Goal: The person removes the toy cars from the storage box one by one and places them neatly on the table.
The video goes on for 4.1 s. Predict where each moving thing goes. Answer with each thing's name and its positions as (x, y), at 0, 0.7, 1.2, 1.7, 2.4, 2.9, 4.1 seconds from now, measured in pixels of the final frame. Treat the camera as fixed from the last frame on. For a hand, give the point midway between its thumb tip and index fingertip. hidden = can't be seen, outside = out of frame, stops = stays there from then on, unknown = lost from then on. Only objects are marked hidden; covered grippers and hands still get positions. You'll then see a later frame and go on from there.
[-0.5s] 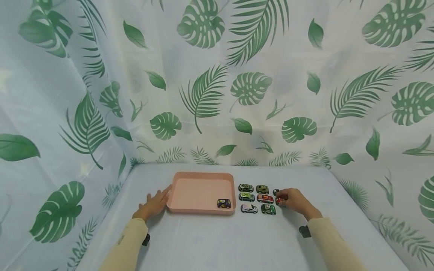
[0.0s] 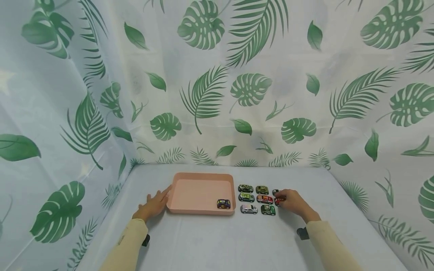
black toy car: (224, 204) (224, 204) (224, 204) (224, 204) (223, 202) (223, 201) (228, 191)
right hand: (284, 200) (259, 183) (238, 182) (227, 189) (226, 203) (226, 203) (232, 191)

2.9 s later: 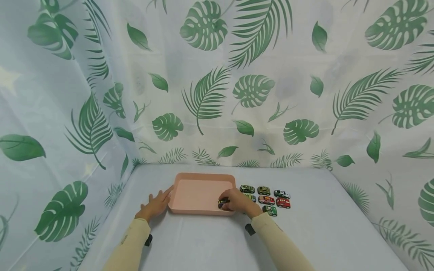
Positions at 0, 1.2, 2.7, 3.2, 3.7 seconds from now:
black toy car: (224, 202) (230, 191) (290, 208) (289, 212) (288, 213)
right hand: (228, 203) (233, 191) (291, 208) (291, 212) (291, 213)

